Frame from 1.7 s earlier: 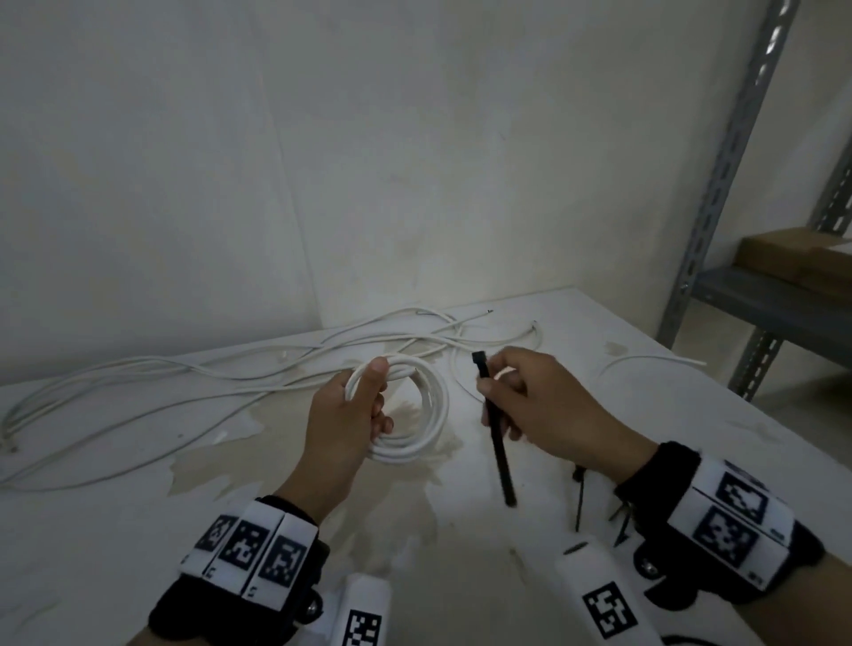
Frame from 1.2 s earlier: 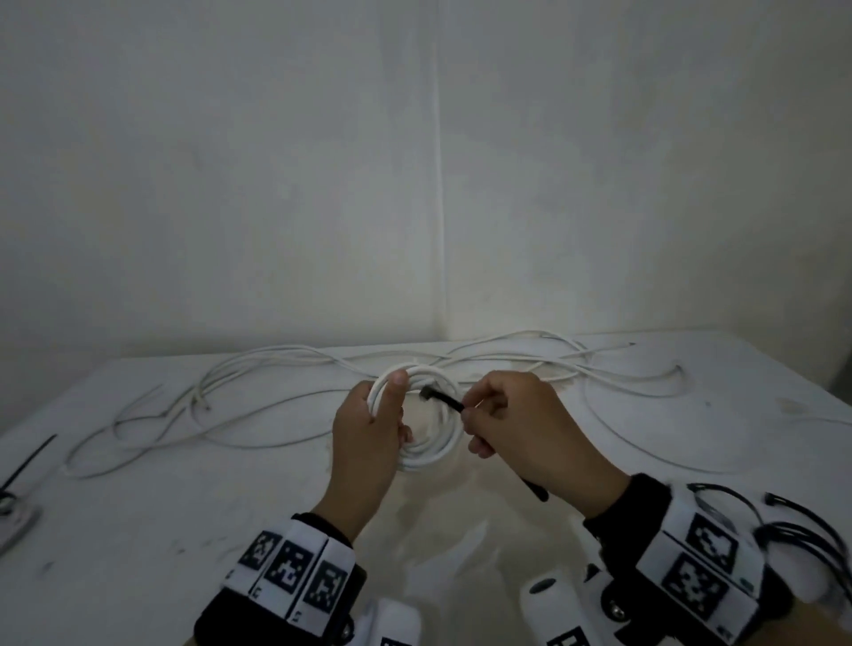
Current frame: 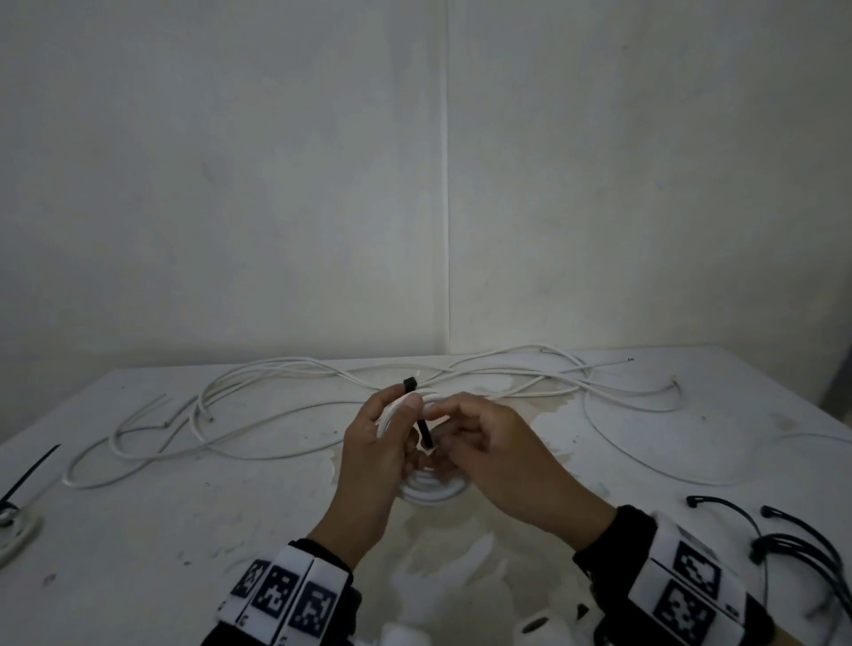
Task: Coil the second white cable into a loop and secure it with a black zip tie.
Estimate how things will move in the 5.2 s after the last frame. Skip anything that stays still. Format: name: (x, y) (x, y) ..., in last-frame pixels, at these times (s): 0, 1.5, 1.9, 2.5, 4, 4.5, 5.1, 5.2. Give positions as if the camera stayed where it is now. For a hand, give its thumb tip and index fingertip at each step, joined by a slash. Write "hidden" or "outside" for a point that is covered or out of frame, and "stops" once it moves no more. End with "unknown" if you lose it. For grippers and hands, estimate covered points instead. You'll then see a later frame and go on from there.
white cable (second coil): (429, 456) (439, 473) (444, 473) (444, 491) (419, 453) (396, 437) (286, 445) (272, 453)
black zip tie: (421, 424) (434, 413) (434, 417) (449, 414) (408, 370) (414, 365) (329, 374) (317, 381)
left hand: (416, 394)/(422, 381) (425, 391)/(441, 397) (424, 392)/(444, 402) (443, 409)/(456, 422) (402, 365)/(418, 403) (343, 384)/(395, 428) (287, 420)/(302, 401) (290, 449)/(292, 404)
right hand: (438, 437)/(419, 427) (433, 399)/(441, 434) (436, 389)/(440, 402) (442, 353)/(443, 376) (440, 377)/(421, 416) (451, 368)/(432, 411) (351, 430)/(331, 419) (339, 437)/(320, 426)

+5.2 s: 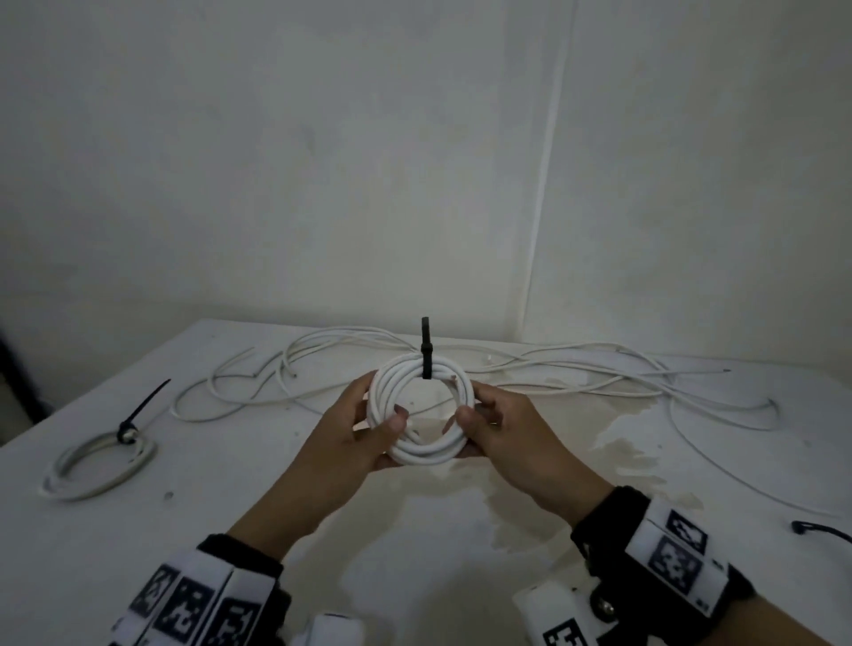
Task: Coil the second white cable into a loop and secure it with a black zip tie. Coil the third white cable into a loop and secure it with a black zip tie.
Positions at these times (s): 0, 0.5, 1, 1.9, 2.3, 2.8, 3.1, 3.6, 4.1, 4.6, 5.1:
white cable (second coil): (422, 408) (333, 434) (243, 463) (150, 462) (142, 454) stops
black zip tie: (426, 349) (354, 376) (274, 409) (187, 426) stops
white cable (third coil): hidden hidden hidden hidden hidden (421, 350) (429, 353) (435, 333) (457, 305) (468, 286) (466, 294)
left hand: (407, 409)/(408, 367) (314, 422)/(330, 396) (231, 449)/(250, 443) (117, 433)/(128, 430) (221, 385)/(223, 372) (297, 373)/(286, 364) (295, 381)/(281, 366) (431, 340)/(424, 325) (323, 322)/(321, 336) (348, 298)/(356, 323) (311, 272)/(326, 294)
right hand: (450, 405)/(435, 392) (374, 429)/(359, 410) (291, 445)/(323, 411) (375, 399)/(400, 380) (403, 403)/(419, 382) (440, 373)/(451, 355) (443, 361)/(443, 366) (435, 331)/(438, 339) (546, 305)/(548, 321) (551, 337)/(545, 325) (584, 326)/(581, 336)

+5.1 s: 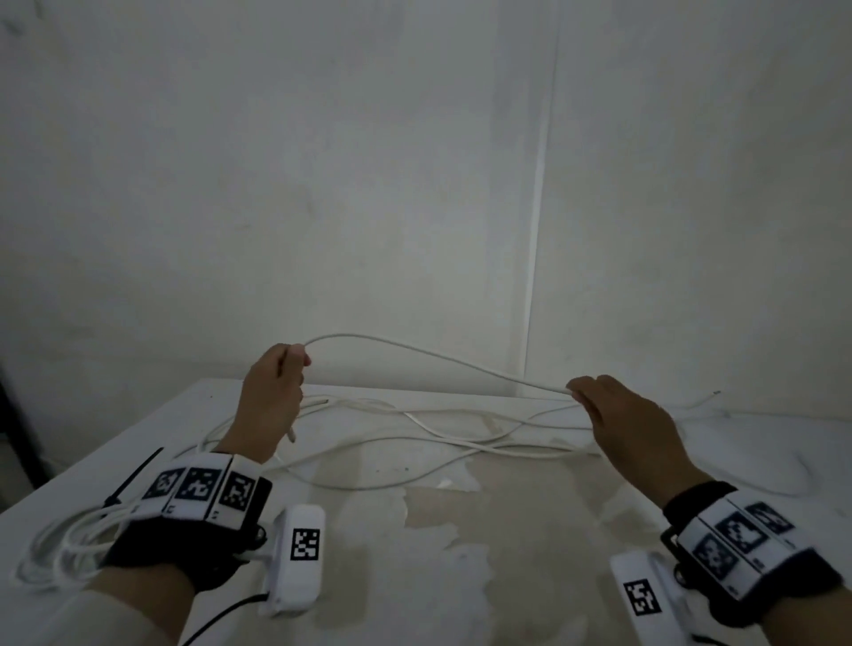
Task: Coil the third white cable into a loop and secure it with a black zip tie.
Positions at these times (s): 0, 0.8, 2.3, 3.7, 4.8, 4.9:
white cable (third coil): (453, 360) (448, 425) (470, 462) (480, 469) stops
left hand: (295, 343)/(310, 364) (429, 399)/(442, 453) (452, 398)/(465, 433) (478, 459)/(467, 474) (462, 442)/(453, 463) (463, 439)/(453, 466)
right hand: (576, 391)/(575, 400) (457, 404)/(457, 411) (487, 415)/(488, 429) (505, 416)/(512, 428) (506, 409)/(499, 420) (500, 409)/(498, 430)

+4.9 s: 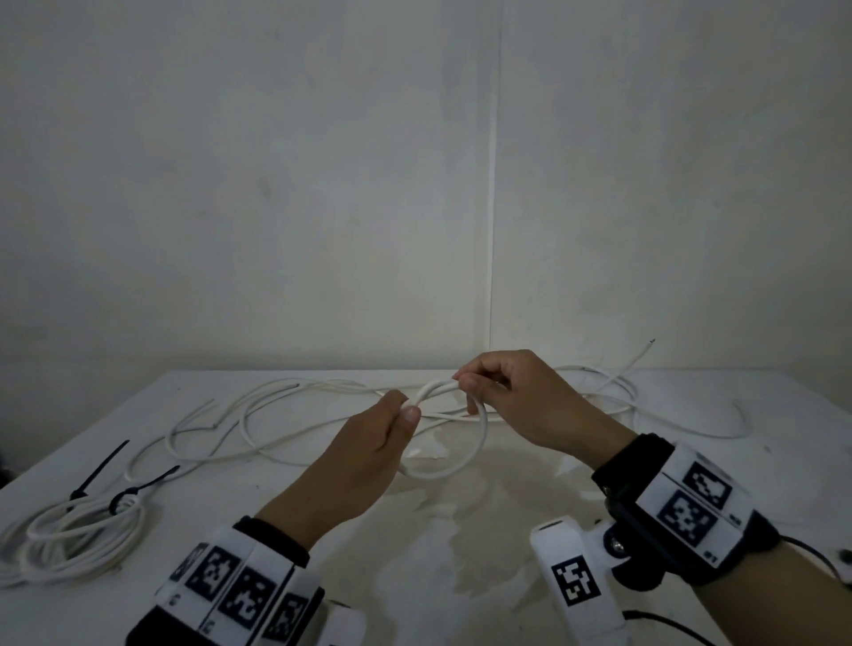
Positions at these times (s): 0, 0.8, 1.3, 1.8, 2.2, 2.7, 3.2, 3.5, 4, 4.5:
white cable (third coil): (442, 428) (432, 416) (312, 378) (331, 386) (392, 406) (421, 433) (418, 418) (426, 419) (400, 399) (294, 363)
left hand: (417, 401)/(411, 430) (405, 375)/(401, 415) (269, 356)/(258, 381) (304, 348)/(307, 383) (372, 367)/(389, 411) (400, 376)/(401, 422) (389, 366)/(385, 407) (394, 370)/(392, 411) (361, 349)/(363, 383) (244, 326)/(256, 353)
right hand: (454, 373)/(452, 392) (449, 366)/(446, 383) (511, 342)/(507, 340) (393, 422)/(402, 434) (376, 394)/(377, 407) (412, 367)/(416, 375) (424, 360)/(414, 379) (431, 357)/(427, 379) (466, 358)/(438, 351) (428, 434)/(416, 428)

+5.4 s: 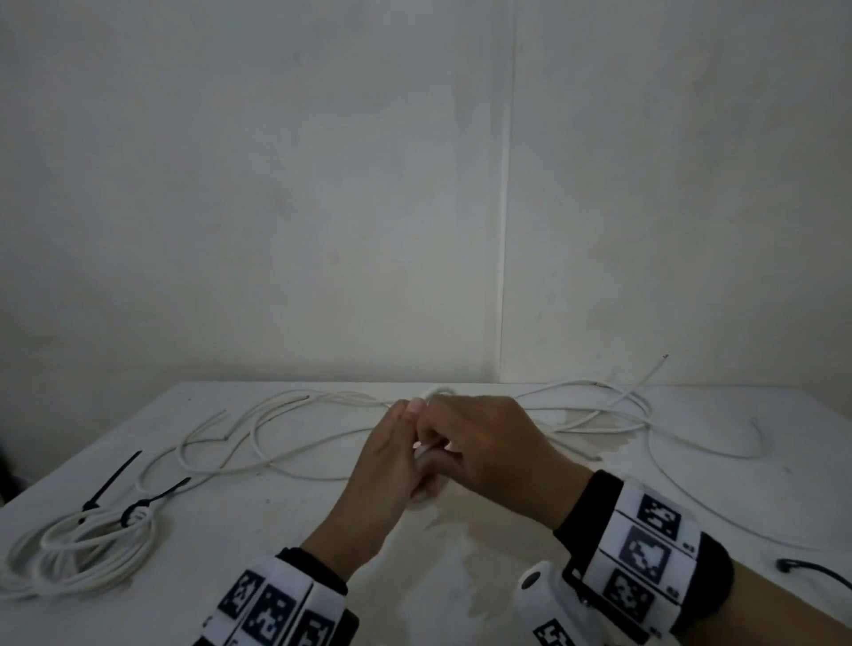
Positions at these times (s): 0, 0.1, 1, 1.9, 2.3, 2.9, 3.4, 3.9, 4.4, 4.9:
white cable (third coil): (429, 446) (434, 467) (436, 439) (444, 441) (445, 442) (460, 466) (448, 444) (450, 440) (490, 469) (494, 474)
left hand: (415, 401)/(436, 436) (421, 404)/(434, 448) (402, 373)/(399, 420) (406, 375)/(408, 425) (408, 378)/(414, 429) (416, 408)/(448, 455) (401, 370)/(409, 425) (412, 373)/(419, 427) (477, 395)/(472, 435) (455, 396)/(458, 443)
right hand: (409, 447)/(430, 432) (419, 422)/(438, 413) (464, 360)/(452, 394) (461, 403)/(443, 423) (446, 377)/(437, 411) (453, 366)/(477, 434) (476, 361)/(439, 413) (469, 390)/(454, 375) (479, 398)/(468, 400) (504, 399)/(472, 406)

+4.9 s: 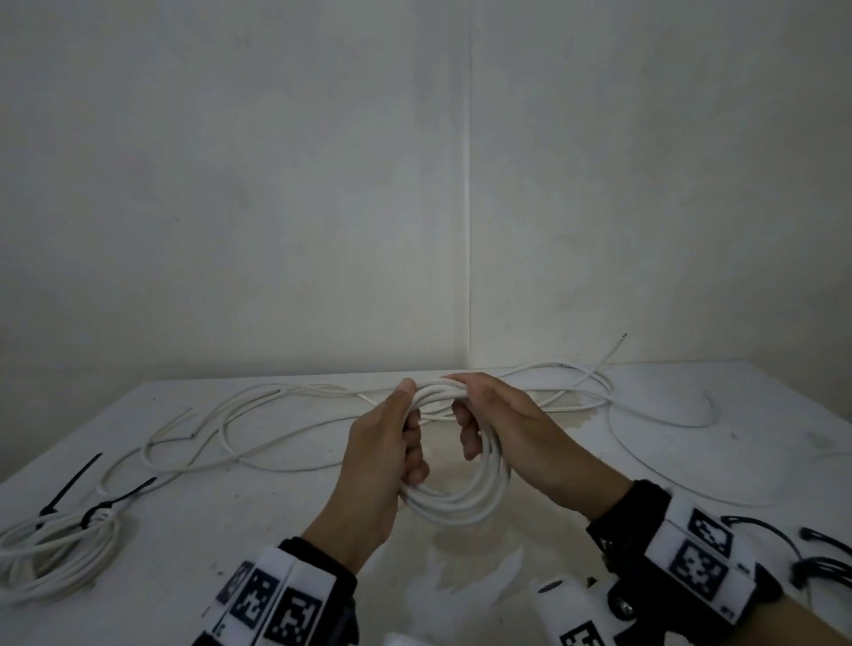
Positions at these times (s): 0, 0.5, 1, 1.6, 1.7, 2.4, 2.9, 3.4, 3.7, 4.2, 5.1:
white cable (third coil): (453, 452) (461, 462) (513, 473) (614, 494) (623, 498) (571, 468) (492, 455) (459, 467) (464, 465) (469, 474) (444, 491)
black zip tie: (783, 534) (783, 534) (783, 534) (783, 534) (783, 534) (697, 481) (509, 457) (475, 465) (452, 461) (445, 432) (431, 437)
left hand: (415, 379)/(417, 424) (421, 396)/(443, 434) (494, 406)/(485, 443) (585, 427)/(585, 467) (595, 432)/(596, 470) (540, 410)/(542, 447) (442, 401)/(474, 429) (411, 405)/(452, 424) (424, 403)/(448, 432) (430, 397)/(449, 428) (415, 409)/(431, 447)
right hand: (461, 380)/(431, 388) (459, 391)/(440, 407) (517, 400)/(486, 399) (757, 474)/(744, 466) (772, 499)/(782, 504) (665, 440)/(657, 436) (509, 458)/(524, 438) (455, 444)/(483, 443) (461, 470)/(435, 469) (448, 445)/(463, 479) (426, 427)/(440, 465)

